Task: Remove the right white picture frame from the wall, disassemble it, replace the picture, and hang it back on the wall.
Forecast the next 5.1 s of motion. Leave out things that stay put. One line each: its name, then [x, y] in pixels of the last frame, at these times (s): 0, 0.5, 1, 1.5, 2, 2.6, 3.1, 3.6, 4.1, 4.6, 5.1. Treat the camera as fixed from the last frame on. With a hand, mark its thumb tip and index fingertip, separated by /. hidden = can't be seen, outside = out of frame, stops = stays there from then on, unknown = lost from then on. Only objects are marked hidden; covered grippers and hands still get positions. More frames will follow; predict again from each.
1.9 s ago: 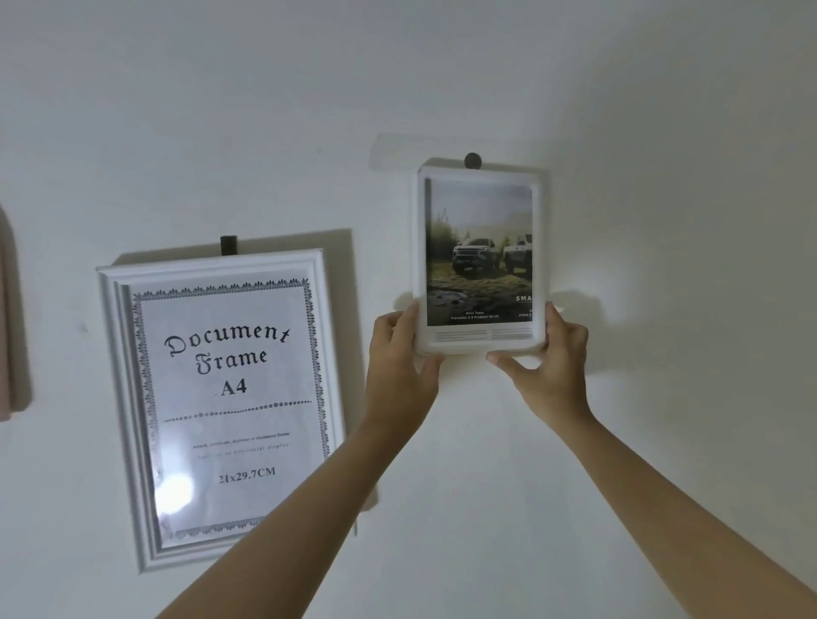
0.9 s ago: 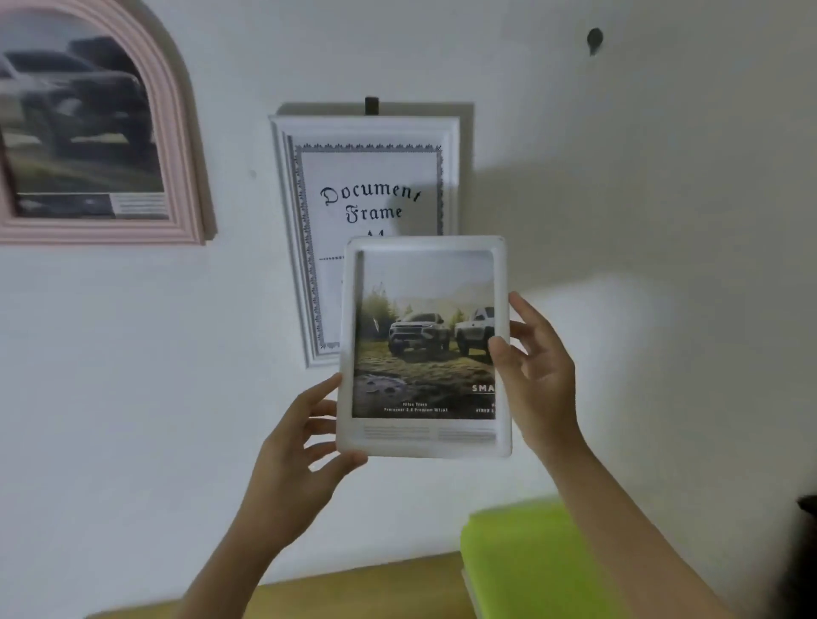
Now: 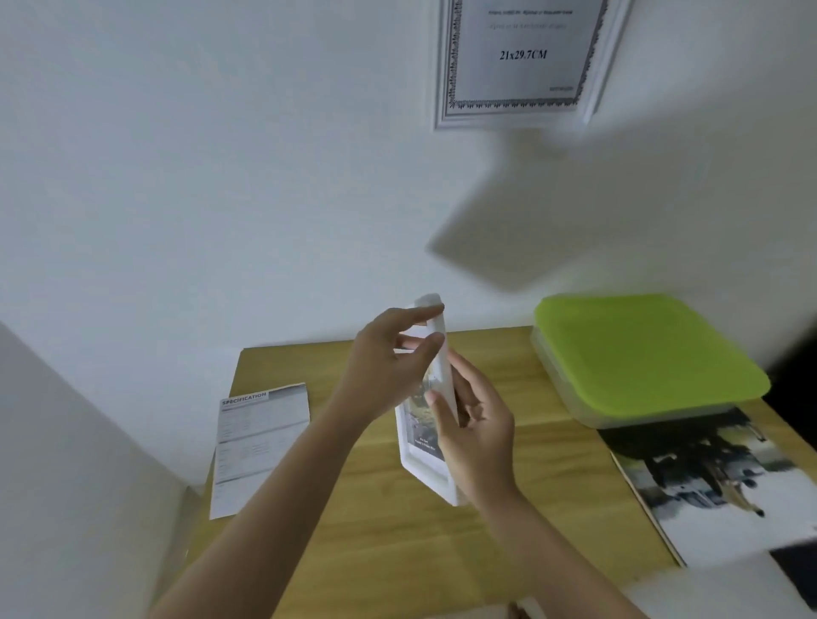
small white picture frame: [430, 402] [365, 398] [390, 420] [402, 456] [403, 456] [405, 453] [405, 452] [402, 450] stops
brown backing board: hidden [374, 397] [385, 418] [398, 453] [400, 452] [402, 449] [403, 448] [402, 442] [403, 440] [436, 407] [516, 423]
print of trucks under a pale sky, tables on its back: [421, 411] hidden hidden hidden hidden hidden hidden hidden hidden [386, 447] [386, 447]
left hand: [440, 334]/[447, 307] [374, 336]/[378, 308] [337, 378]/[331, 336] [380, 507]/[346, 437] [387, 530]/[337, 429] [388, 527]/[341, 428] [390, 525]/[344, 426] [391, 526]/[350, 428] [391, 523]/[350, 427] [433, 490]/[387, 402] [520, 492]/[474, 436]
right hand: [430, 394]/[443, 352] [429, 395]/[437, 367] [414, 420]/[435, 377] [417, 451]/[430, 412] [419, 449]/[434, 414] [408, 422]/[431, 387] [411, 419]/[435, 385] [414, 413]/[438, 375] [446, 455]/[452, 429] [479, 415]/[482, 393] [550, 436]/[555, 413]

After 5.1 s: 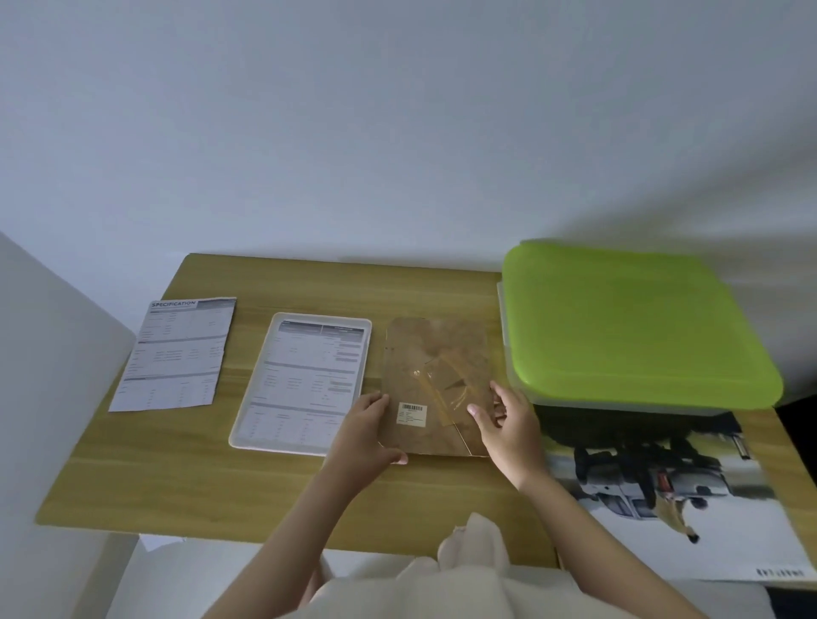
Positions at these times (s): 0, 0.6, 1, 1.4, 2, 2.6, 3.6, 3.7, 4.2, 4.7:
print of trucks under a pale sky, tables on its back: [305, 382] [305, 382] [305, 382] [322, 388] [310, 384] [349, 390] [596, 494] stops
left hand: [411, 459]/[385, 390] [413, 454]/[393, 404] [321, 427]/[298, 392] [274, 430]/[259, 380] [268, 433]/[259, 384] [287, 428]/[289, 385] [561, 539]/[554, 500] [562, 537]/[554, 500] [570, 532]/[557, 487] [365, 479]/[359, 444]
right hand: [470, 407]/[491, 383] [476, 411]/[493, 388] [395, 382]/[405, 361] [340, 352]/[367, 325] [336, 342]/[347, 313] [390, 344]/[399, 312] [616, 465]/[629, 437] [615, 463]/[628, 434] [617, 458]/[628, 433] [450, 441]/[452, 421]

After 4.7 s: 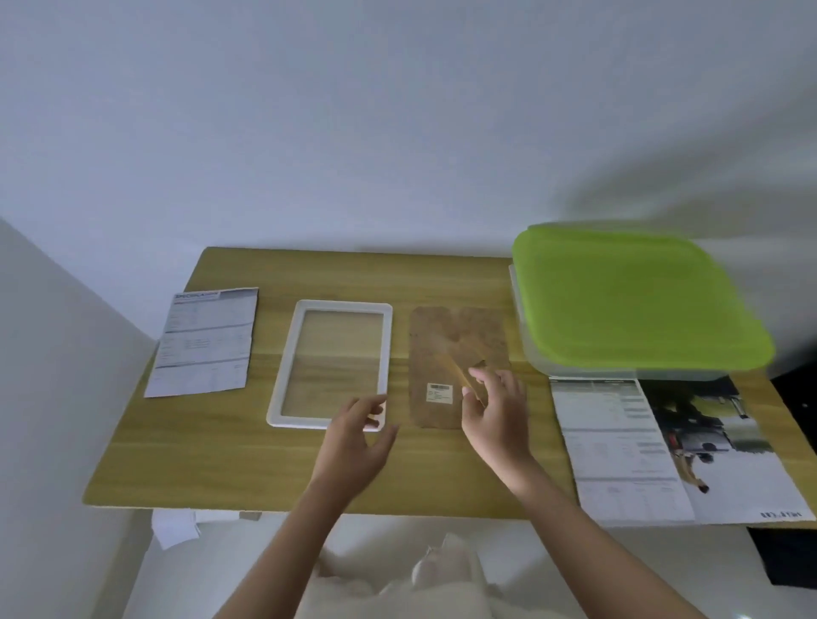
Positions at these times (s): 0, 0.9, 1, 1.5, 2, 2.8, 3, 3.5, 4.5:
print of trucks and mountains, specification table on its back: [204, 341] [199, 343] [200, 342] [189, 339] [215, 345] [320, 364] [319, 361] [318, 361] [336, 360]
left hand: [397, 422]/[388, 394] [163, 388]/[144, 359] [165, 387]/[147, 357] [169, 392]/[152, 357] [180, 373]/[173, 341] [287, 379]/[281, 346] [286, 382]/[281, 349] [288, 381]/[282, 348] [440, 418]/[408, 391]
right hand: [469, 391]/[470, 374] [211, 328]/[247, 283] [209, 337]/[245, 284] [198, 331]/[211, 289] [227, 328]/[247, 283] [346, 360]/[357, 347] [346, 361]/[359, 344] [347, 358]/[364, 334] [477, 398]/[504, 365]

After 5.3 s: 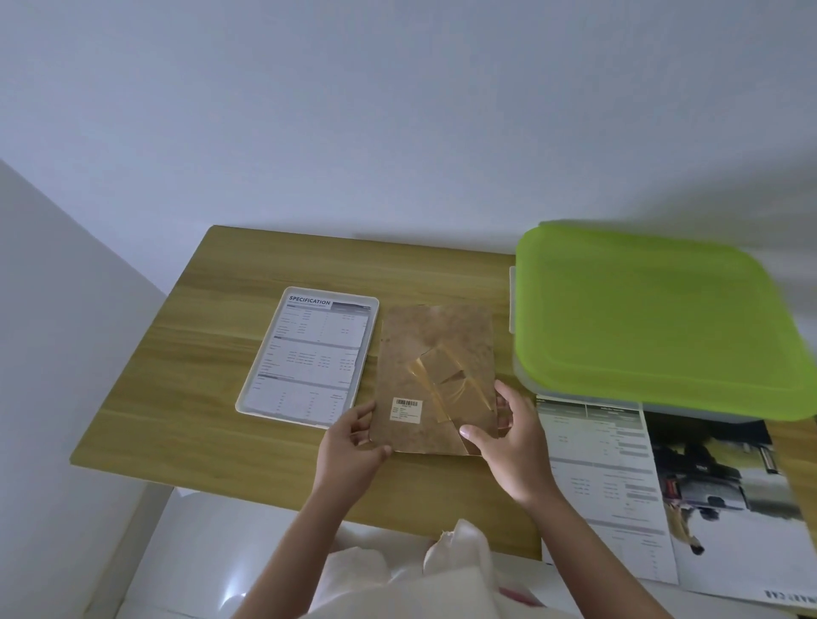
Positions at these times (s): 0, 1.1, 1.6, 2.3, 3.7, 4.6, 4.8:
brown backing board: [435, 379] [313, 355] [320, 358] [321, 358] stops
left hand: [389, 451]/[377, 402] [248, 406]/[247, 373] [248, 401]/[253, 378] [247, 399]/[257, 374] [253, 395]/[275, 351] [251, 395]/[273, 352] [248, 396]/[266, 355]
right hand: [462, 427]/[493, 379] [317, 395]/[351, 362] [316, 397]/[360, 361] [317, 404]/[360, 347] [327, 356]/[334, 295] [324, 356]/[330, 290] [322, 352]/[355, 303]

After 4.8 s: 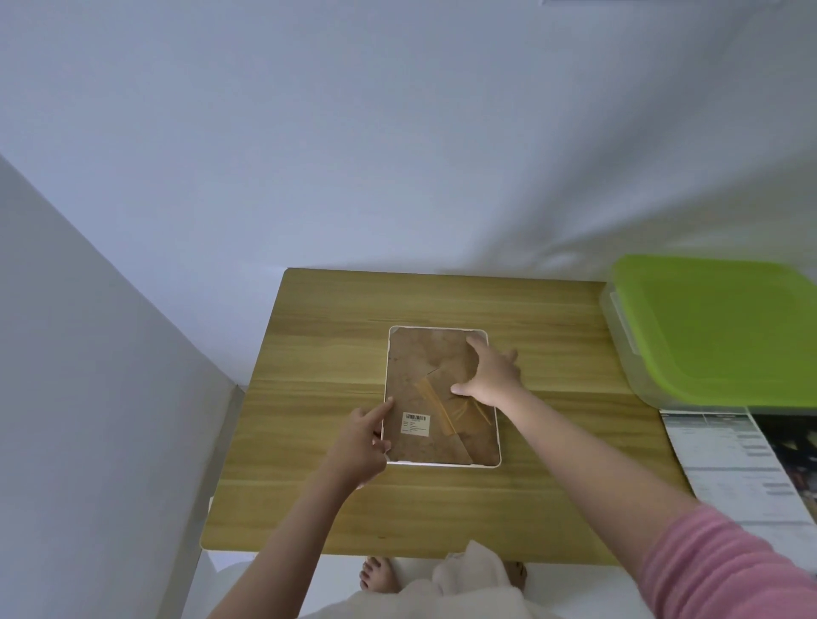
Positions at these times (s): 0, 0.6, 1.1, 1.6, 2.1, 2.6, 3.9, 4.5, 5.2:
small white picture frame: [440, 396] [439, 367] [441, 258] [436, 326] [543, 273] outside outside outside outside
brown backing board: [440, 396] [439, 367] [450, 258] hidden hidden hidden hidden hidden hidden
print of trucks and mountains, specification table on its back: hidden hidden hidden [433, 327] [549, 273] outside outside outside outside
left hand: [384, 443]/[391, 397] [376, 424]/[385, 382] [435, 353]/[427, 314] [384, 373]/[373, 337] [445, 333]/[449, 284] [725, 165]/[794, 82] outside outside outside
right hand: [450, 388]/[470, 336] [470, 376]/[494, 345] [431, 282]/[465, 215] [492, 337]/[510, 302] [620, 298]/[647, 250] outside outside outside outside

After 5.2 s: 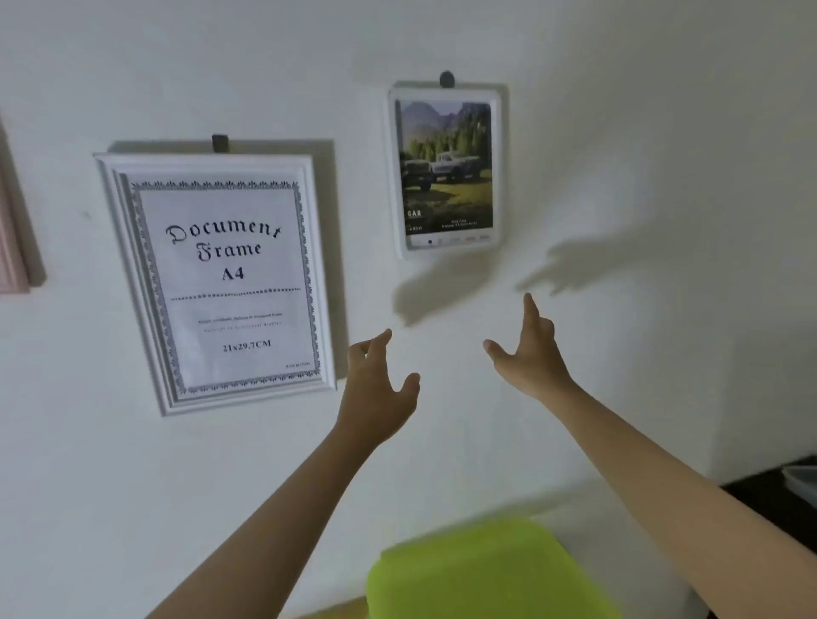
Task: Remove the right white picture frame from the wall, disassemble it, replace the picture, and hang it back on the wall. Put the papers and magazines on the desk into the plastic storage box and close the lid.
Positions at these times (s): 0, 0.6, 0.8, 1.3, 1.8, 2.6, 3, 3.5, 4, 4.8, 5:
green plastic box lid: [485, 581] outside outside outside outside outside outside outside outside stops
left hand: [414, 373]/[387, 327] outside outside outside outside outside outside outside outside outside outside
right hand: [486, 339]/[529, 293] outside/[593, 573] outside/[597, 607] outside/[584, 604] outside/[574, 618] outside outside outside outside outside outside

